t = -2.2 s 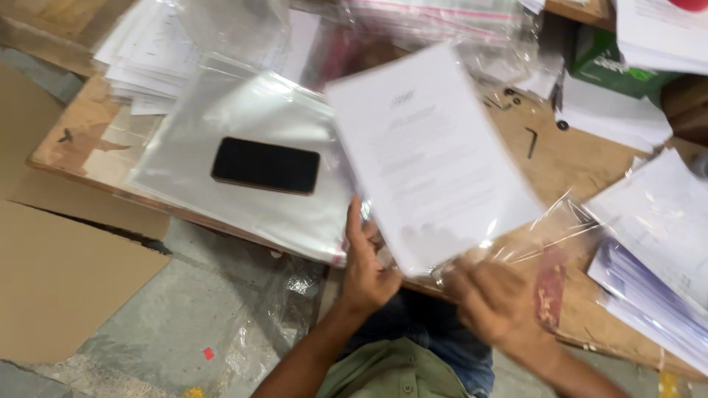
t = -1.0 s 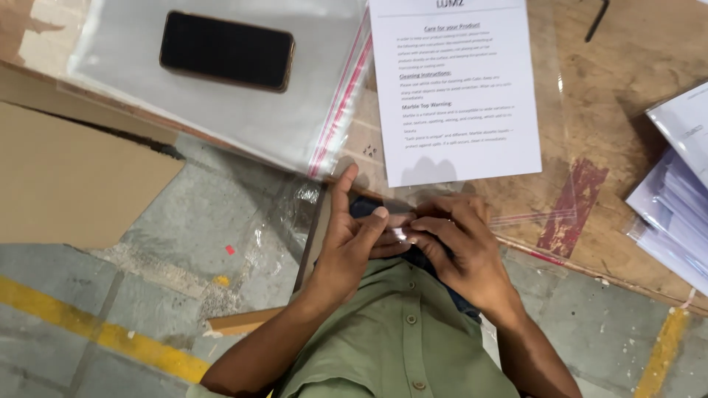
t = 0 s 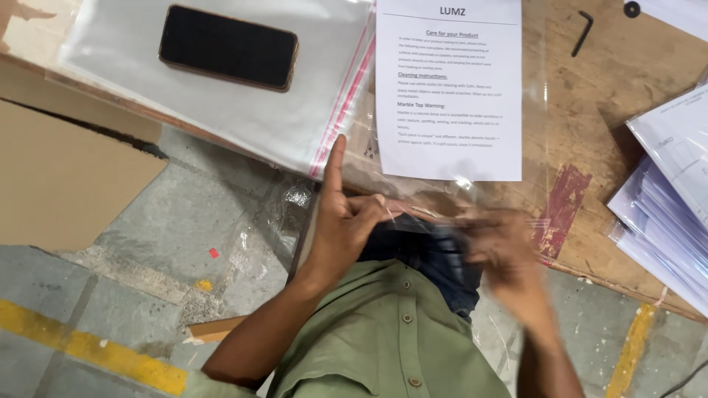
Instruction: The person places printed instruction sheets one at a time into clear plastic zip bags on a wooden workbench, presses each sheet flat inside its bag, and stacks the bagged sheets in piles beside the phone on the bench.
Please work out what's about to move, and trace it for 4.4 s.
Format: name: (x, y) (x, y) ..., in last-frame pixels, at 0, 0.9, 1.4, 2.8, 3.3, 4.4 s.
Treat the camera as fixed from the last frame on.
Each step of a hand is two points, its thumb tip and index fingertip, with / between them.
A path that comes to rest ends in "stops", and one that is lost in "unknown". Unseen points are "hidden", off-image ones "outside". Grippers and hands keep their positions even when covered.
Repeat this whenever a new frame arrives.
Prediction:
bagged LUMZ care sheet: (449, 80) (469, 76) (465, 76) (452, 70) (470, 75) outside
left hand: (380, 198)/(339, 144) (388, 188)/(395, 178) (395, 160)/(382, 130) (416, 184)/(390, 111) (411, 170)/(431, 138) (413, 173)/(435, 152)
right hand: (499, 259)/(485, 245) (529, 277)/(561, 223) (520, 191)/(525, 185) (505, 150)/(507, 121) (477, 177)/(484, 148) (650, 214)/outside

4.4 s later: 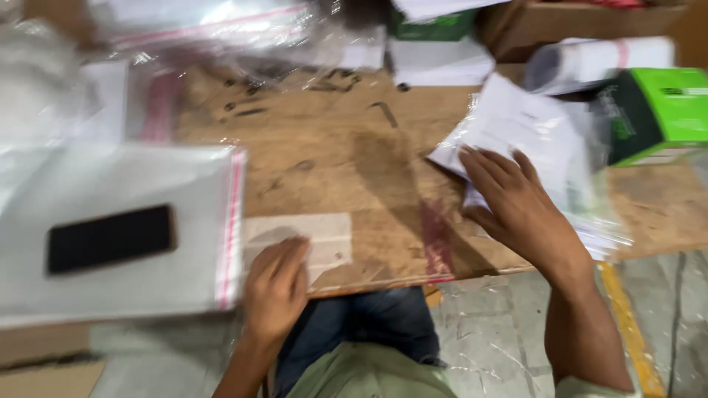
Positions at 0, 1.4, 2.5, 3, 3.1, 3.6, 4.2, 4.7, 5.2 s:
bagged assembly diagram sheet: hidden (168, 3) outside outside outside (323, 193) (315, 185) (287, 176) (286, 184)
left hand: (298, 264)/(303, 241) (293, 277)/(289, 258) (293, 280)/(289, 260) (294, 282)/(289, 261) (291, 283)/(288, 261) (294, 278)/(280, 249) (288, 277)/(286, 254) (272, 295)/(260, 264) (276, 302)/(277, 274)
right hand: (464, 211)/(463, 154) (125, 80)/(60, 15) (138, 24)/(174, 24) outside outside (334, 289)/(337, 275) (378, 271)/(371, 256) (341, 287)/(333, 274) (309, 319)/(302, 308)

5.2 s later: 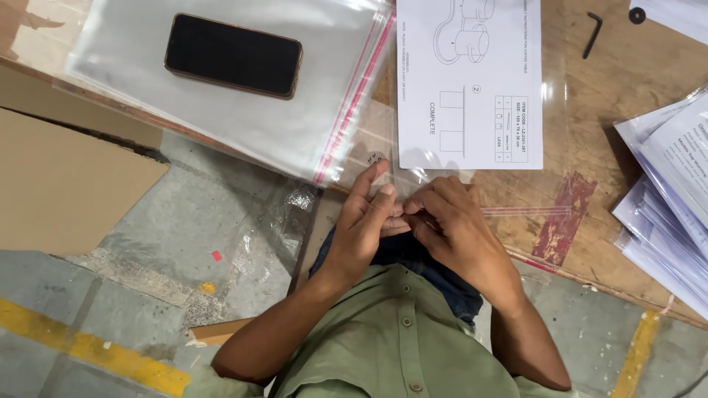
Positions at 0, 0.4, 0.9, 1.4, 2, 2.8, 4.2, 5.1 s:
bagged assembly diagram sheet: (470, 69) (468, 70) (487, 82) (508, 76) (515, 79) (496, 83) (520, 93) outside
left hand: (386, 192)/(388, 165) (405, 199)/(390, 155) (390, 199)/(381, 148) (398, 195)/(407, 181) (411, 162)/(394, 118) (400, 159)/(380, 110) (423, 174)/(443, 140) (419, 181)/(436, 157)

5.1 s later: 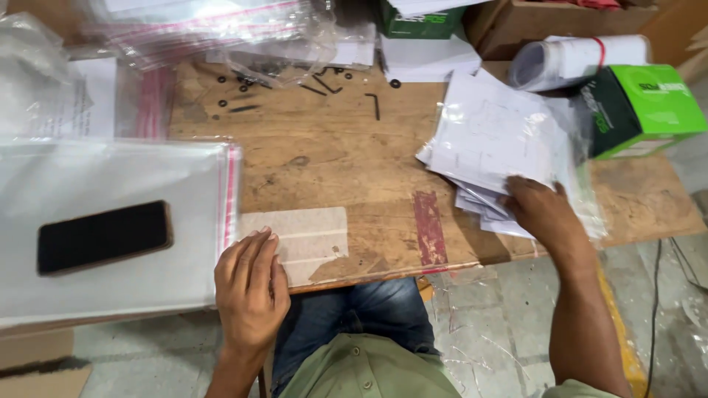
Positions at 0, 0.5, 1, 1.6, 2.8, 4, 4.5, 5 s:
bagged assembly diagram sheet: (498, 133) (476, 129) stops
bagged LUMZ care sheet: hidden hidden hidden outside outside (302, 190) (299, 174) (296, 176)
left hand: (273, 259)/(272, 236) (271, 262)/(267, 241) (271, 265)/(264, 244) (270, 266)/(264, 241) (270, 267)/(262, 245) (291, 295)/(286, 261) (289, 327)/(257, 273) (290, 334)/(261, 278)
right hand: (506, 203)/(508, 186) (287, 37)/outside (238, 27)/outside (177, 15)/(180, 18) (203, 8)/(180, 2) (355, 276)/(339, 259) (321, 313)/(307, 294) (317, 318)/(303, 297)

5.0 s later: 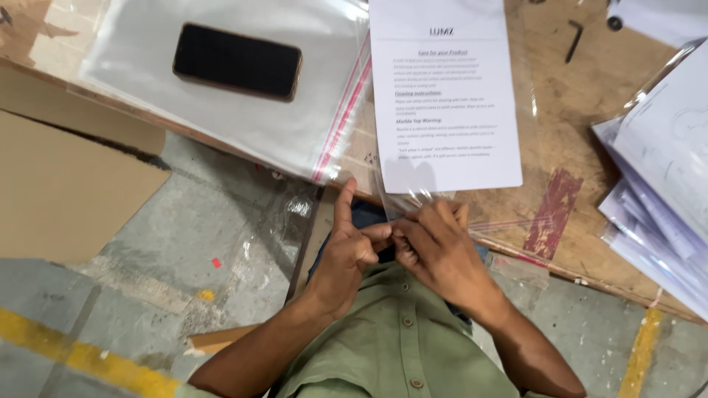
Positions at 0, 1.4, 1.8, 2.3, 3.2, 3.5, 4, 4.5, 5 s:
bagged LUMZ care sheet: (446, 94) (443, 91) (442, 89) (441, 95) (435, 93) (434, 95) (437, 90) (431, 93) (439, 85)
left hand: (369, 254)/(351, 186) (369, 207)/(379, 181) (385, 211)/(387, 198) (385, 190)/(382, 180) (383, 181)/(371, 151) (381, 179)/(365, 140) (427, 202)/(438, 154) (444, 223)/(428, 145) (420, 185)/(409, 137)
right hand: (398, 251)/(396, 227) (627, 370)/(644, 367) (529, 336)/(524, 315) (516, 224)/(554, 165) (514, 172)/(533, 179) (513, 173)/(544, 170) (455, 194)/(470, 156) (445, 204)/(483, 146) (465, 179)/(464, 141)

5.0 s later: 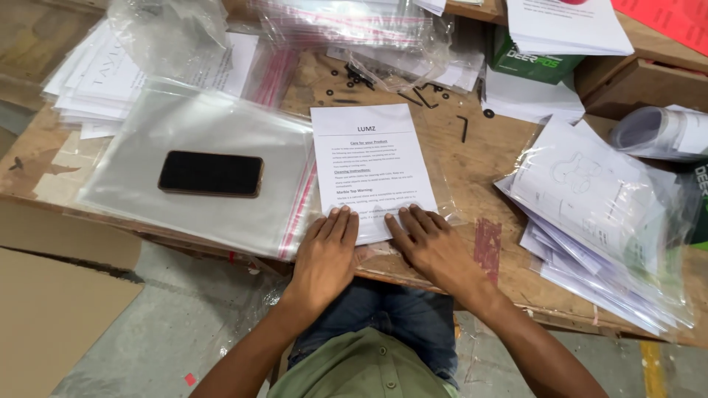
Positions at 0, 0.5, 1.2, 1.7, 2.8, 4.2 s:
bagged LUMZ care sheet: (373, 174) (397, 179) (589, 201) (568, 190) stops
left hand: (366, 252)/(351, 215) (347, 227)/(357, 206) (342, 251)/(359, 229) (339, 242)/(348, 226) (347, 255)/(354, 238) (349, 256)/(355, 240)
right hand: (402, 242)/(394, 212) (430, 221)/(431, 195) (624, 276)/(606, 246) (462, 124)/(462, 96) (324, 28)/outside (307, 9)/(315, 3)

